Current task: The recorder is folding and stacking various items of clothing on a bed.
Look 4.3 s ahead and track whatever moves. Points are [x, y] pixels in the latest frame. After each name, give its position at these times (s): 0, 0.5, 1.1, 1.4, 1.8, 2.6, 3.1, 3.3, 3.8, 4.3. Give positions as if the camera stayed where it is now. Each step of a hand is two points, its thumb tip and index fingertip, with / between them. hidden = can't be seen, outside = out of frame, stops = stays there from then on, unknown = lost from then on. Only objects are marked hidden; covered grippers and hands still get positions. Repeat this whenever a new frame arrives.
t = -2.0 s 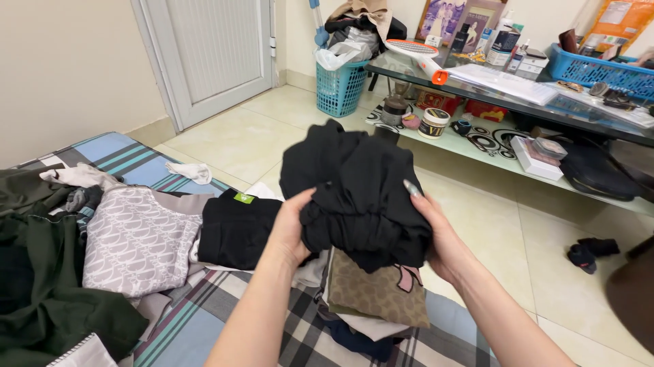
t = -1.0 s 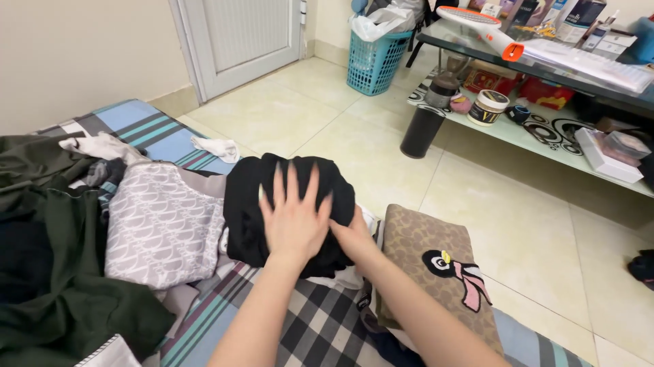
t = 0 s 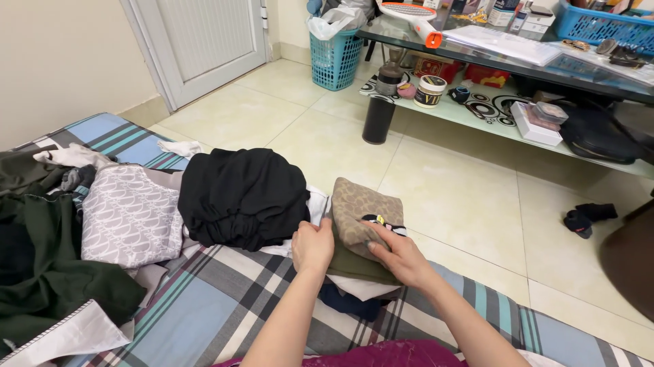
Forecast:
brown patterned penguin garment: [368, 219] [372, 229] [365, 206] [315, 225] [264, 149] [245, 183] stops
olive green folded garment: [360, 265] [360, 265] [360, 265] [360, 265] [360, 265] [360, 265] [360, 265] [358, 210] [360, 221] [360, 215]
left hand: [327, 221]/[316, 231] [362, 220]/[354, 225] [340, 202]/[341, 179] [277, 203]/[297, 184] [217, 158]/[228, 151] [262, 203]/[251, 174] [330, 235]/[323, 227] [319, 218]/[306, 230] [353, 217]/[347, 214] [338, 193]/[354, 192]
right hand: [370, 247]/[363, 224] [391, 239]/[370, 232] [397, 206]/[390, 192] [364, 192]/[359, 195] [300, 140]/[312, 127] [298, 199]/[307, 190] [354, 275]/[342, 235] [370, 239]/[364, 218] [376, 229]/[362, 224] [423, 209]/[368, 224]

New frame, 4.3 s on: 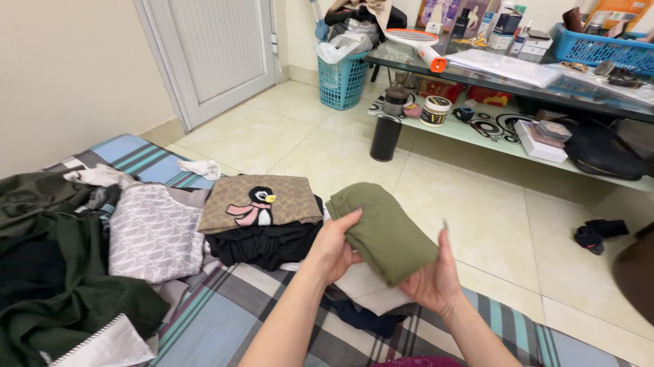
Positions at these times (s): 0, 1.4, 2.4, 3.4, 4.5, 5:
olive green folded garment: [382, 232] [246, 193] stops
white folded shorts: [374, 291] [374, 291] [381, 246] [321, 155] [256, 177] [256, 177]
dark gray folded shorts: hidden [334, 255] [334, 255] [334, 255] [334, 255] [374, 238]
left hand: [358, 210]/[371, 208] [313, 229]/[311, 217] [372, 244]/[381, 251] [285, 164]/[305, 164] [330, 222]/[328, 214] [334, 236]/[319, 240]
right hand: [439, 225]/[385, 240] [351, 261]/[355, 235] [401, 258]/[383, 260] [357, 159]/[348, 147] [353, 266]/[354, 235] [385, 253]/[384, 246]

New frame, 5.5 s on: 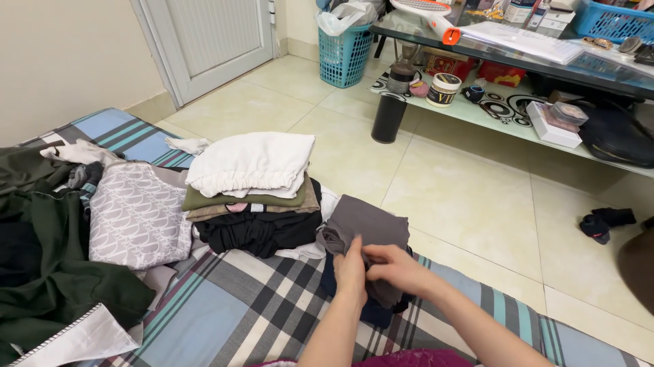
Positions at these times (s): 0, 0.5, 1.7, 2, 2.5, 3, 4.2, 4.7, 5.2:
dark gray folded shorts: [366, 236] [383, 210] [229, 149] stops
navy folded garment with gray band: [370, 302] [370, 302] [370, 302] [370, 302] [381, 234] [374, 242] [368, 250] [368, 273] [350, 230]
left hand: [356, 237]/[350, 246] [363, 181]/[379, 185] [235, 165]/[217, 145] [320, 222]/[319, 212] [332, 233]/[335, 249] [358, 248]/[343, 256] [365, 256]/[350, 253] [361, 271]/[359, 273] [337, 223]/[343, 216]
right hand: [369, 271]/[361, 261] [453, 219]/[387, 233] [317, 164]/[332, 152] [336, 281]/[340, 234] [401, 224]/[391, 226] [377, 281]/[354, 267] [392, 253]/[399, 251] [388, 264]/[378, 275] [387, 221]/[372, 222]

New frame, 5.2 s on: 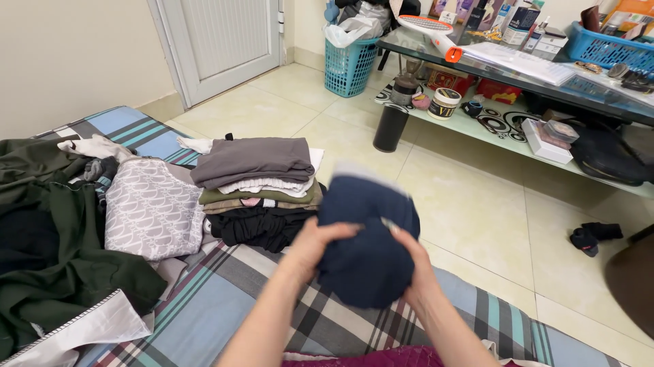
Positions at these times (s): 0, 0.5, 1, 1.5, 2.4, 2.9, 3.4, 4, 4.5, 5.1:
white folded shorts: [266, 187] [266, 187] [266, 187] [266, 187] [260, 184] [344, 191] [419, 275] [417, 309] [506, 254] [506, 254]
dark gray folded shorts: [253, 161] [253, 161] [253, 161] [228, 145] [246, 154] [346, 150] [404, 233] [387, 269] [389, 272] [396, 274]
navy folded garment with gray band: [366, 236] [163, 97] [164, 211] [152, 202] stops
left hand: [351, 229]/[356, 223] [140, 117]/[157, 108] [159, 234]/[127, 242] [246, 162]/[217, 160] [261, 161]/[236, 172] [339, 154]/[327, 136] [373, 249]/[361, 218] [354, 284]/[340, 270] [349, 280]/[312, 256] [376, 291]/[380, 271]
right hand: [397, 231]/[381, 231] [217, 107]/[221, 88] [209, 204]/[207, 194] [278, 195]/[279, 152] [305, 199]/[299, 169] [409, 174]/[362, 181] [443, 237]/[443, 231] [410, 275]/[426, 264] [410, 275]/[430, 256] [402, 274]/[420, 259]

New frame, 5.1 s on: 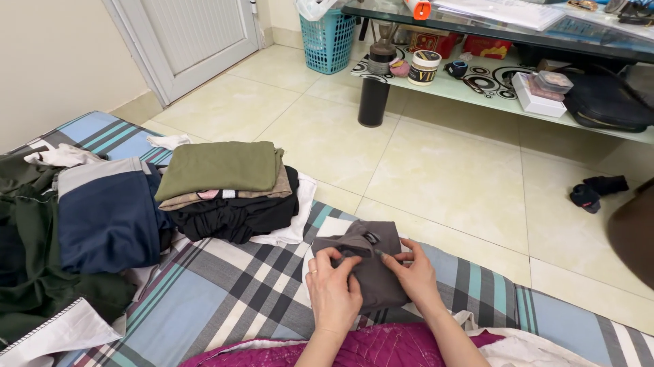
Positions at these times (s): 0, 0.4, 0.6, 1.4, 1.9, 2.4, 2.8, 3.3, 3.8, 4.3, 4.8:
white folded shorts: [329, 232] [329, 232] [329, 232] [329, 232] [329, 232] [354, 237] [372, 241] [371, 268] [389, 235] [377, 263] [358, 254]
dark gray folded shorts: [360, 263] [353, 262] [354, 263] [340, 264] [349, 266] [360, 264] [328, 256] [331, 250] [348, 257] [326, 246] [320, 242]
left hand: [351, 279]/[354, 259] [336, 261]/[300, 237] [331, 261]/[293, 250] [389, 300]/[345, 239] [392, 305]/[355, 232] [396, 313]/[366, 241] [368, 295]/[348, 254] [354, 263]/[344, 242] [385, 294]/[360, 237] [363, 250]/[347, 238] [352, 247]/[340, 242]
right hand: [383, 259]/[403, 240] [389, 255]/[416, 240] [388, 253]/[416, 241] [374, 262]/[379, 244] [376, 252]/[378, 247] [398, 253]/[399, 247] [357, 273]/[349, 257] [400, 236]/[400, 227] [394, 246]/[389, 244] [412, 233]/[414, 230] [362, 256]/[365, 257]

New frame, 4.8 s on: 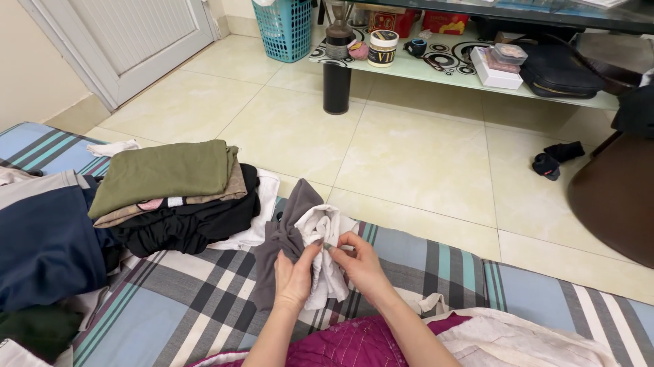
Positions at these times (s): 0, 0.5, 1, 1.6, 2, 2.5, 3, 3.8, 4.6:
white folded shorts: [325, 250] [355, 236] [385, 222] [328, 275] [333, 289] [332, 275] [329, 266] [331, 280] [325, 277]
dark gray folded shorts: [286, 242] [323, 256] [330, 242] [328, 238] [325, 241] [327, 237] stops
left hand: [317, 244]/[308, 239] [372, 302]/[361, 245] [296, 244]/[270, 225] [297, 236]/[287, 241] [293, 249]/[264, 257] [282, 257]/[302, 264] [308, 264]/[311, 264] [345, 287]/[348, 283] [277, 251]/[295, 264]
right hand: [331, 252]/[335, 252] [370, 228]/[360, 233] [363, 234]/[368, 222] [364, 235]/[357, 243] [358, 245]/[372, 239] [364, 242]/[355, 247] [369, 241]/[357, 246] [359, 244]/[399, 220] [339, 261]/[329, 237]

